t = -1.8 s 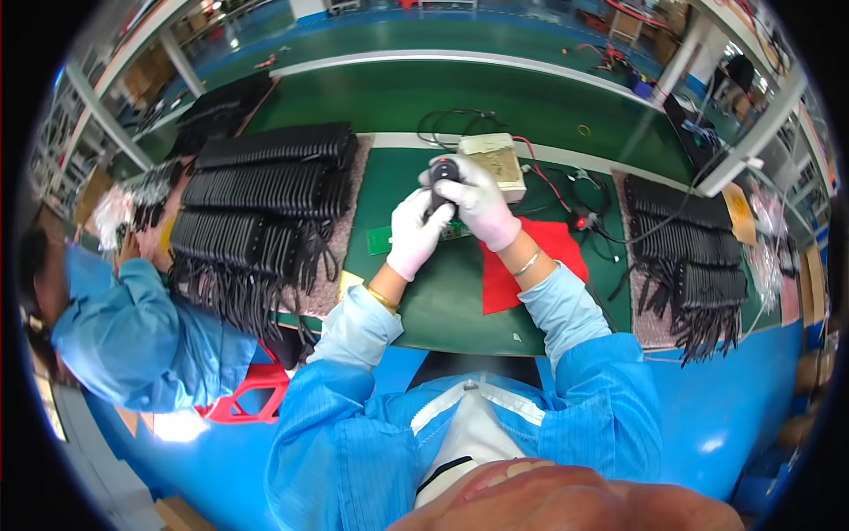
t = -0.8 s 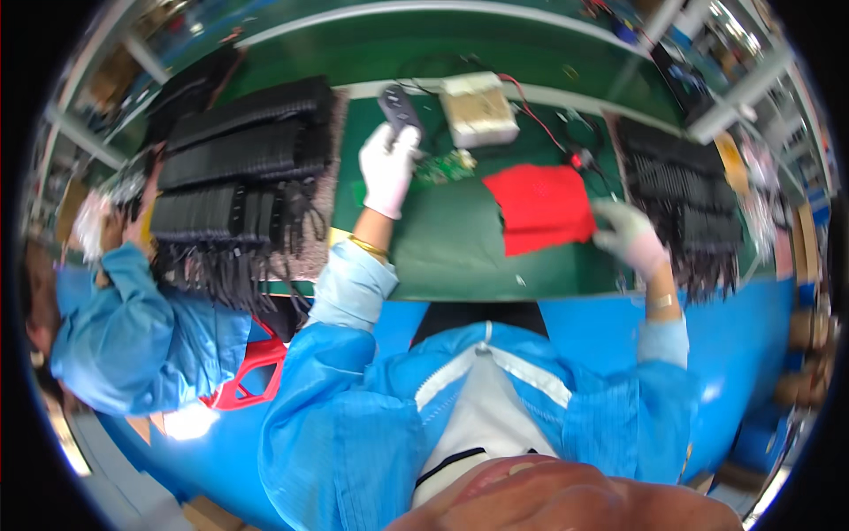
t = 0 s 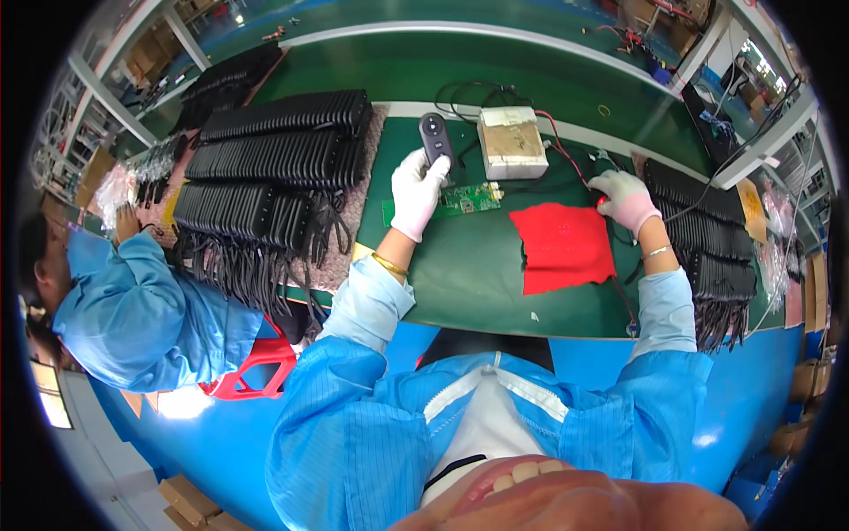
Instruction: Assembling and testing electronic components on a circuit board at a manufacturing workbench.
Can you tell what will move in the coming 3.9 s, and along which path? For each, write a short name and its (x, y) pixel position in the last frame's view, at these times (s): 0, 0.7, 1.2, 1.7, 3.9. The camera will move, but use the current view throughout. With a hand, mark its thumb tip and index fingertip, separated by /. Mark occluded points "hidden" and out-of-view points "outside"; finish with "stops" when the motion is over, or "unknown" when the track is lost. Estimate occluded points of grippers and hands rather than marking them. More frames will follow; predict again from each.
black remote control: (436, 142) (466, 160) (470, 155) (470, 167) (475, 170)
left hand: (441, 165)/(442, 160) (465, 185)/(468, 183) (469, 182)/(470, 178) (473, 189)/(464, 189) (479, 196)/(473, 189)
right hand: (605, 205)/(595, 186) (599, 203)/(591, 182) (602, 203)/(592, 191) (472, 153)/(457, 146) (482, 157)/(467, 145)

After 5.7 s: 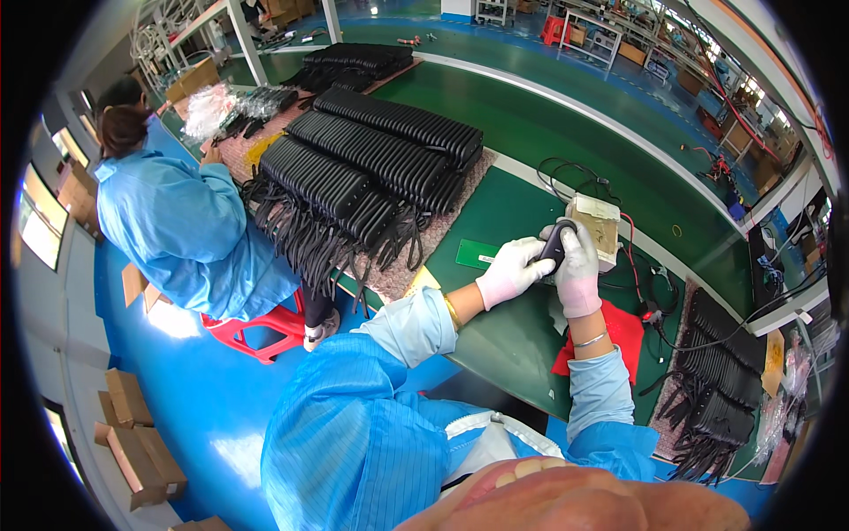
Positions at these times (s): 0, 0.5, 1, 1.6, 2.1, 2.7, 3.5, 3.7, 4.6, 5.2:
black remote control: (556, 246) (555, 245) (556, 245) (558, 245) (570, 247) (570, 249) (565, 250) (562, 253) (553, 246) (521, 208)
left hand: (547, 268)/(545, 262) (547, 269)/(545, 262) (547, 269)/(544, 262) (550, 268)/(548, 261) (563, 269)/(560, 263) (563, 268)/(558, 262) (558, 272)/(553, 266) (556, 275)/(551, 268) (549, 272)/(542, 267) (527, 229)/(530, 231)

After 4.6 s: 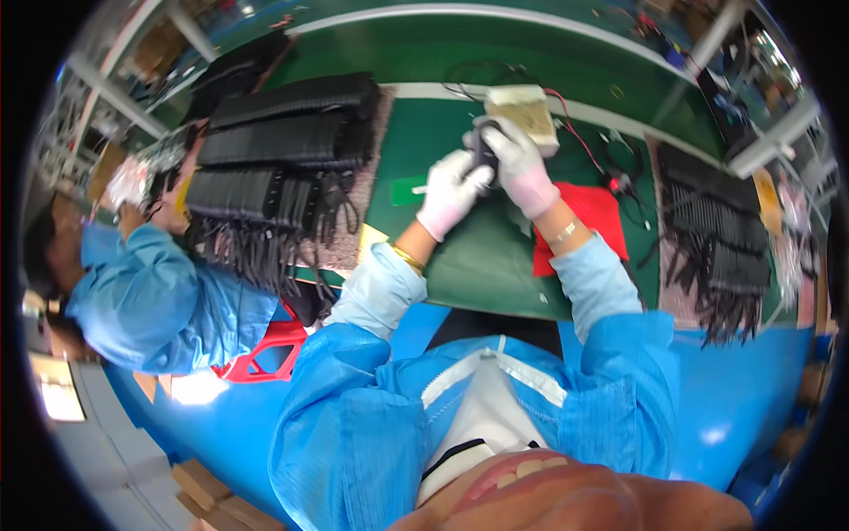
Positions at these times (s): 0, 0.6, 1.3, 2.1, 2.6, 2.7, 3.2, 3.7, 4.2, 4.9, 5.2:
black remote control: (486, 150) (438, 126) (453, 130) (448, 135) (446, 134) (442, 132) (446, 135) (465, 138) (470, 139) (478, 135) (464, 138)
left hand: (492, 178)/(485, 175) (453, 144)/(458, 145) (460, 145)/(467, 149) (458, 146)/(466, 148) (452, 143)/(462, 146) (450, 143)/(460, 145) (457, 145)/(466, 146) (464, 146)/(469, 136) (486, 161)/(468, 131) (477, 166)/(471, 135) (460, 162)/(465, 135)
right hand: (494, 135)/(480, 127) (480, 153)/(480, 155) (481, 159)/(482, 170) (481, 156)/(475, 159) (479, 155)/(471, 159) (478, 155)/(470, 159) (483, 154)/(477, 160) (483, 151)/(476, 135) (490, 154)/(485, 138) (494, 159)/(489, 146) (483, 162)/(477, 144)

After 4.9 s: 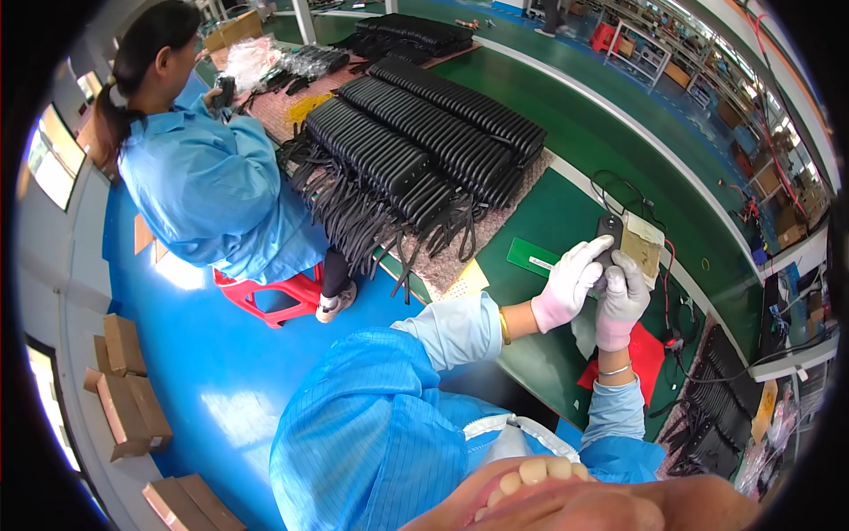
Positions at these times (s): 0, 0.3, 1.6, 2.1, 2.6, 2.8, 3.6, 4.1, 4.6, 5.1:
black remote control: (608, 246) (600, 243) (703, 282) hidden hidden hidden hidden hidden hidden hidden
left hand: (595, 270)/(602, 242) (588, 261)/(603, 242) (584, 262)/(587, 235) (586, 246)/(591, 229) (578, 255)/(583, 236) (584, 259)/(590, 240) (612, 303)/(623, 260) unknown
right hand: (607, 272)/(608, 259) (602, 270)/(604, 253) (705, 285)/(703, 273) (715, 433)/(721, 441) (698, 429)/(705, 436) (697, 432)/(709, 435) (620, 258)/(614, 223) (673, 364)/(716, 266) (711, 323)/(742, 284) (709, 299)/(733, 276)

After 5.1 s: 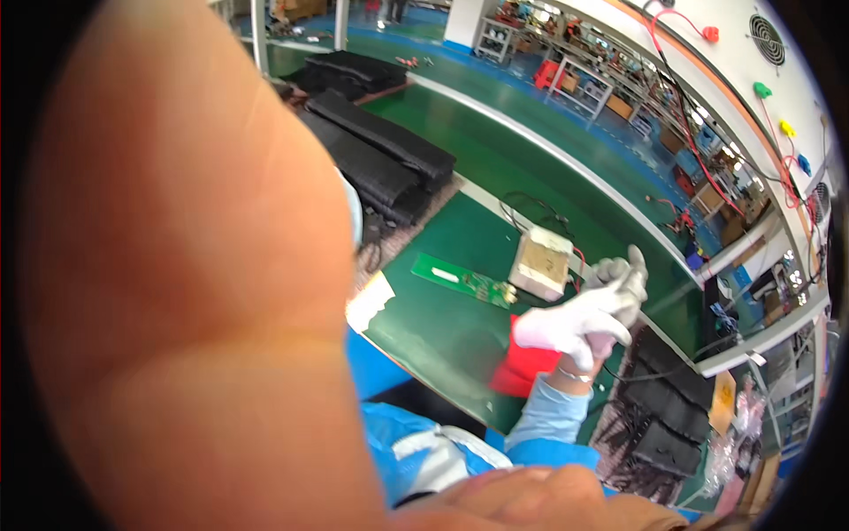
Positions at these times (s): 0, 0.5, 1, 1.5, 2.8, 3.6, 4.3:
left hand: (300, 321)/(200, 138) (344, 270)/(311, 189) (413, 226)/(411, 167) (389, 269)/(396, 234) (622, 444)/(628, 444) outside (571, 39)/(748, 289)
right hand: (619, 295)/(637, 266) (600, 283)/(609, 264) (642, 292)/(650, 269) (601, 352)/(603, 324) (500, 203)/(515, 176) outside (538, 462)/(561, 425)

